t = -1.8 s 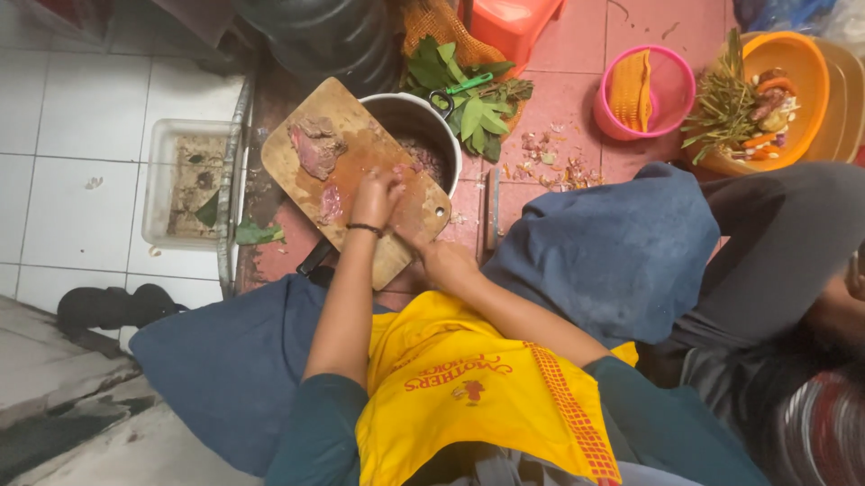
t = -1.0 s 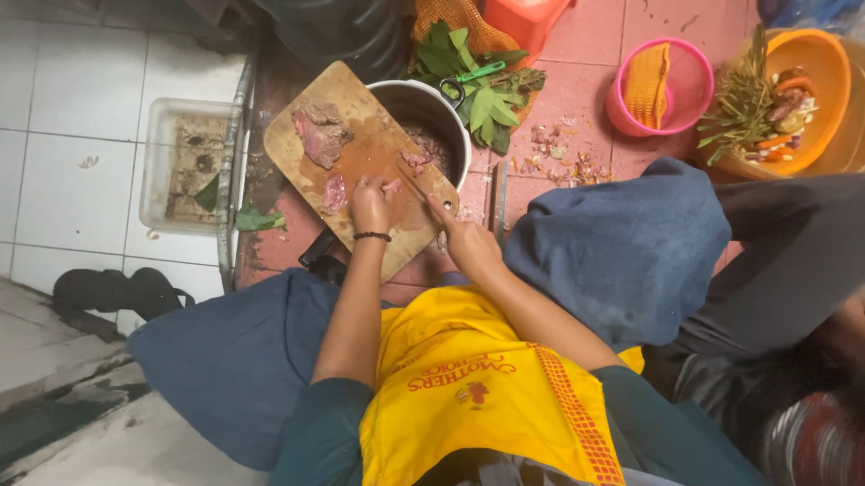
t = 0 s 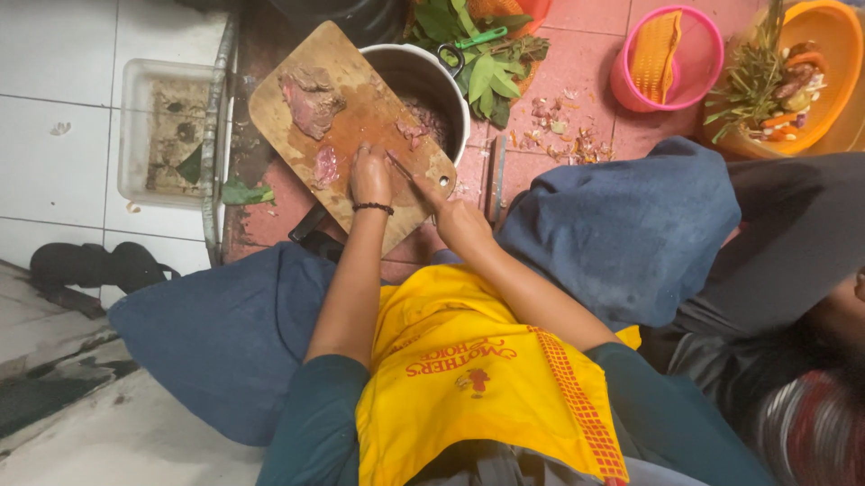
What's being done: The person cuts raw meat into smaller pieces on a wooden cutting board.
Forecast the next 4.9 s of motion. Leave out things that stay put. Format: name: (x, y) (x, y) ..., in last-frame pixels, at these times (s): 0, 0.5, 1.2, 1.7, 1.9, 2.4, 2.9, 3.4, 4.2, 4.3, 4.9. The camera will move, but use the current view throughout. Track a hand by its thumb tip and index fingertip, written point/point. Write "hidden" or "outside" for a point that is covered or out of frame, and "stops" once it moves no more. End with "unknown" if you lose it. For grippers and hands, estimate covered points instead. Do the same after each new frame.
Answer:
kitchen knife with red handle: (412, 180) (419, 183) (408, 176) (416, 176) (409, 188) (397, 176) (397, 175) (409, 184) (432, 146) (430, 146) (414, 186)
small pink slice of raw meat: (326, 165) (326, 165) (326, 165) (326, 165) (326, 165) (326, 165) (326, 165) (331, 156) (392, 162) stops
small strip of raw meat: (383, 157) (387, 160) (380, 155) (379, 162) (377, 163) (370, 156) (375, 153) (420, 124) hidden hidden hidden
left hand: (385, 159)/(382, 155) (389, 158)/(383, 156) (388, 161)/(378, 156) (375, 166)/(377, 159) (380, 167)/(376, 161) (380, 162)/(374, 159) (384, 165)/(379, 165) (339, 154)/(337, 135) (383, 161)/(373, 149) (379, 160)/(367, 146) (388, 161)/(382, 156)
right hand: (447, 210)/(420, 174) (451, 216)/(425, 180) (443, 211)/(415, 173) (455, 213)/(427, 176) (452, 224)/(420, 187) (432, 205)/(405, 172) (422, 204)/(405, 171) (437, 210)/(413, 179) (452, 191)/(440, 154) (458, 198)/(438, 157) (445, 227)/(423, 181)

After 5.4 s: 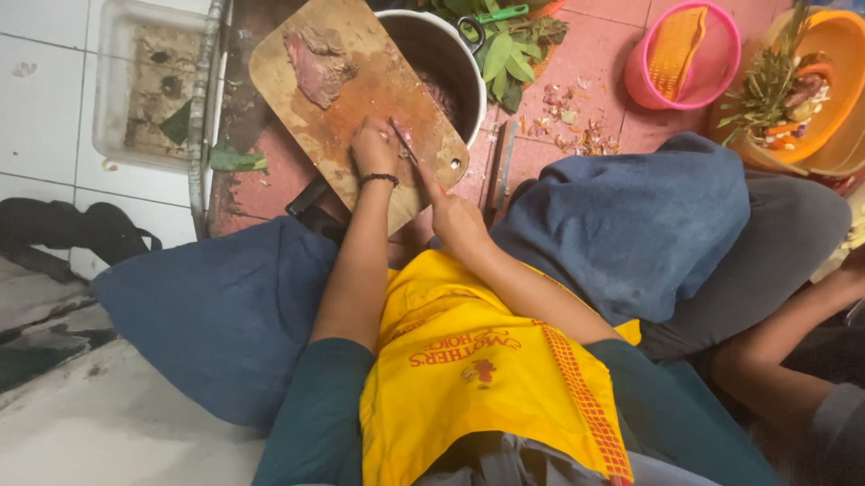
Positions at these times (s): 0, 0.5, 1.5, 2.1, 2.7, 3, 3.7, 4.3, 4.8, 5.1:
kitchen knife with red handle: (416, 159) (421, 160) (425, 179) (427, 144) (437, 141) (435, 141) (429, 161) (429, 161) (416, 157) (424, 164)
small pink slice of raw meat: (399, 138) (400, 137) (400, 135) (394, 136) (380, 133) (392, 138) (399, 131) (398, 138) (392, 135) (392, 142)
left hand: (388, 131)/(385, 131) (394, 130)/(389, 130) (391, 130)/(387, 131) (384, 137)/(383, 127) (374, 134)/(373, 133) (395, 147)/(401, 139) (402, 134)/(396, 128) (397, 142)/(395, 135) (397, 135)/(392, 133) (392, 146)/(388, 141)
right hand: (447, 209)/(427, 162) (448, 202)/(428, 158) (451, 231)/(439, 180) (462, 199)/(440, 153) (469, 193)/(449, 148) (472, 190)/(447, 146) (467, 208)/(442, 163) (467, 210)/(445, 164) (447, 195)/(425, 152) (456, 205)/(439, 167)

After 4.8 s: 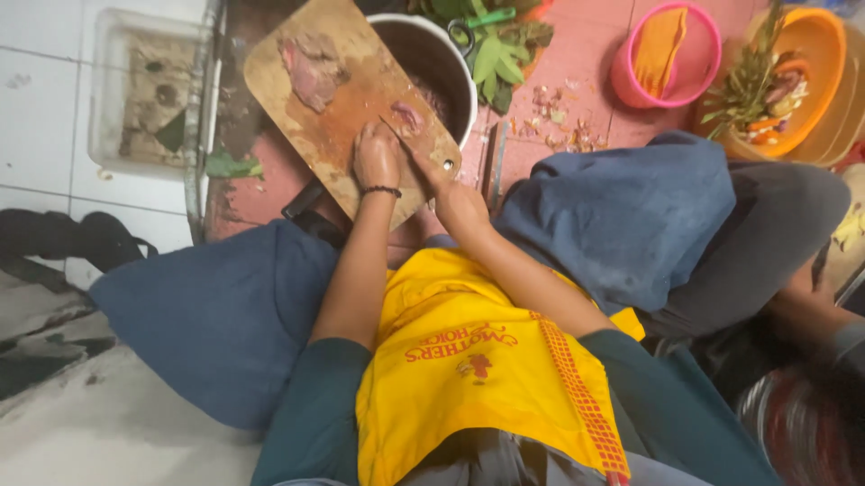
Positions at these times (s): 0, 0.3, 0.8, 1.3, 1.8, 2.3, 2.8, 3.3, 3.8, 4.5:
kitchen knife with red handle: (412, 157) (421, 163) (413, 154) (413, 172) (400, 158) (422, 179) (448, 132) (425, 147) (418, 142) (415, 150)
small pink slice of raw meat: (388, 135) (389, 142) (379, 131) (376, 148) (371, 133) (387, 113) (414, 91) (391, 124) (390, 111) (388, 122)
left hand: (393, 135)/(388, 134) (388, 147)/(384, 141) (382, 131)/(377, 127) (381, 149)/(375, 140) (373, 136)/(370, 135) (387, 112)/(386, 105) (411, 93)/(410, 94) (394, 125)/(386, 122) (389, 122)/(388, 118) (392, 129)/(384, 122)
right hand: (444, 194)/(422, 151) (453, 203)/(435, 166) (449, 197)/(422, 155) (448, 206)/(423, 172) (430, 184)/(409, 152) (448, 206)/(421, 168) (465, 174)/(456, 132) (459, 184)/(438, 149) (448, 172)/(422, 137) (447, 192)/(423, 149)

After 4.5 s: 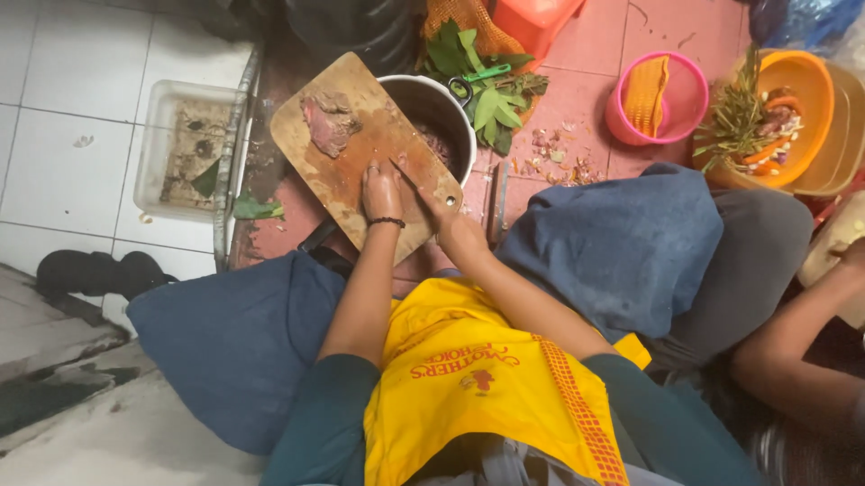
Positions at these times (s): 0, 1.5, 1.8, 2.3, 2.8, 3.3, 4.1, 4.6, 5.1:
kitchen knife with red handle: (416, 189) (437, 171) (422, 197) (421, 197) (411, 186) (433, 188) (422, 195) (416, 186) (413, 183)
small pink slice of raw meat: (393, 166) (397, 185) (398, 184) (396, 178) (391, 173) (398, 187) (392, 179) (389, 170) (384, 162)
right hand: (448, 228)/(424, 188) (469, 212)/(448, 171) (461, 234)/(435, 196) (450, 229)/(426, 191) (443, 221)/(418, 185) (460, 226)/(438, 187) (455, 228)/(435, 194) (437, 215)/(424, 185) (434, 216)/(421, 182)

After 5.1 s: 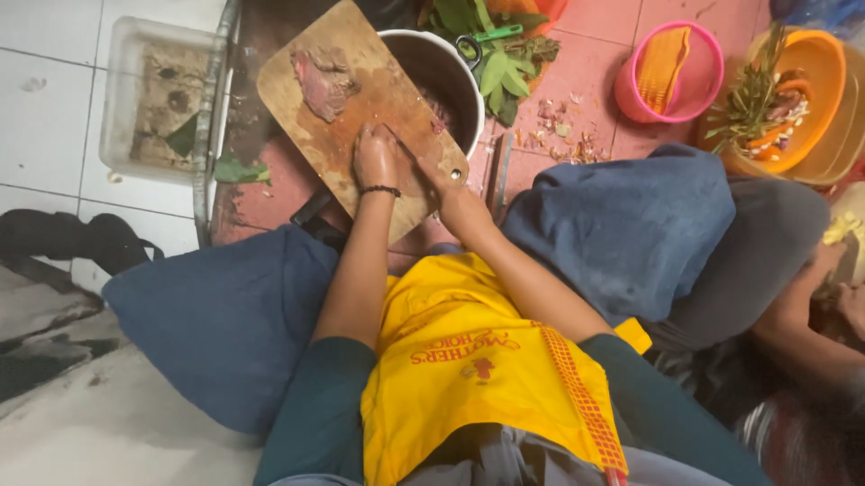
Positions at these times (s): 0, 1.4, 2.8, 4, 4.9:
kitchen knife with red handle: (414, 158) (419, 170) (451, 131) (406, 155) (363, 124)
large chunk of raw meat: (323, 84) (323, 84) (334, 83) (370, 129) (372, 111)
left hand: (393, 141)/(388, 139) (387, 141)/(382, 139) (336, 74)/(342, 60) (366, 132)/(358, 109) (347, 122)/(333, 112)
right hand: (434, 194)/(423, 157) (438, 197)/(422, 164) (471, 179)/(463, 140) (427, 188)/(431, 182) (393, 143)/(390, 143)

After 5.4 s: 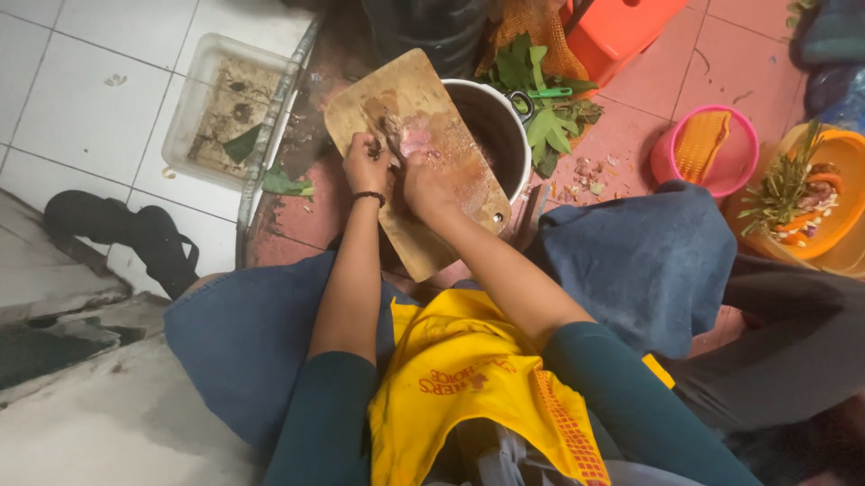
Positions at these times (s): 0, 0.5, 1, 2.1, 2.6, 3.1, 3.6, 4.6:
kitchen knife with red handle: (388, 146) (387, 142) (397, 145) (403, 146) (402, 155) (412, 176) (426, 189) (478, 202)
brownish offcut of raw meat: hidden hidden hidden hidden hidden (375, 157) (372, 164) (433, 212)
left hand: (385, 151)/(372, 140) (386, 148)/(372, 138) (387, 148)/(375, 138) (391, 150)/(379, 142) (387, 152)/(374, 144) (386, 155)/(372, 151) (386, 163)/(374, 160) (420, 215)/(443, 208)
right hand: (414, 168)/(419, 158) (419, 176)/(422, 161) (426, 183)/(426, 170) (423, 179)/(429, 168) (427, 203)/(433, 182) (437, 217)/(444, 201) (461, 230)/(465, 225) (497, 240)/(509, 236)

